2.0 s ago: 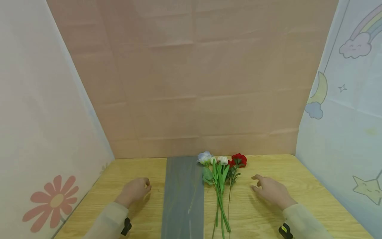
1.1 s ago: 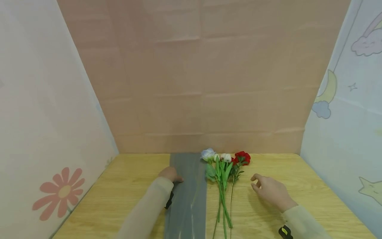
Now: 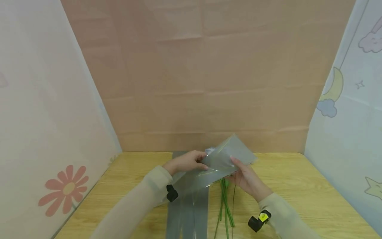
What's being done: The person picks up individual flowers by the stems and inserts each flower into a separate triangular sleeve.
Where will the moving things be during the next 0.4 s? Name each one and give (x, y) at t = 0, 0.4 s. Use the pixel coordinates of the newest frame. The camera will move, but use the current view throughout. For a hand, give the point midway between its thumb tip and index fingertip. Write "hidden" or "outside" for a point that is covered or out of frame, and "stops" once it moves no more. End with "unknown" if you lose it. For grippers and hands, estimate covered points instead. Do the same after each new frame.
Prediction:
translucent gray triangular sleeve: (205, 173) (216, 173)
left hand: (208, 168) (191, 188)
right hand: (233, 158) (253, 156)

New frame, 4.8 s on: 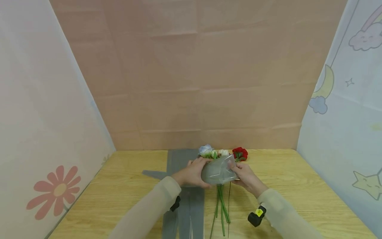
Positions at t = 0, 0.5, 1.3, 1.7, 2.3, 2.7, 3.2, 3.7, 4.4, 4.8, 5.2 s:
right hand: (230, 166) (232, 161) (233, 164) (229, 167) (228, 172) (225, 177) (224, 175) (226, 175) (225, 173) (229, 169) (228, 169)

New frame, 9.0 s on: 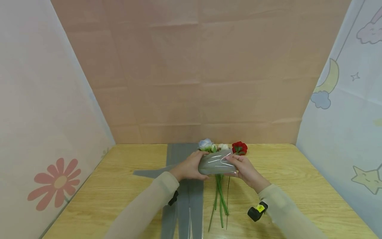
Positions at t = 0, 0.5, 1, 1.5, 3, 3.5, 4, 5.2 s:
red carnation with stem: (229, 177) (229, 177) (229, 177) (229, 177) (229, 177) (229, 177) (229, 177) (234, 171)
right hand: (228, 160) (227, 162) (229, 162) (228, 162) (231, 162) (232, 161) (242, 158) (235, 178)

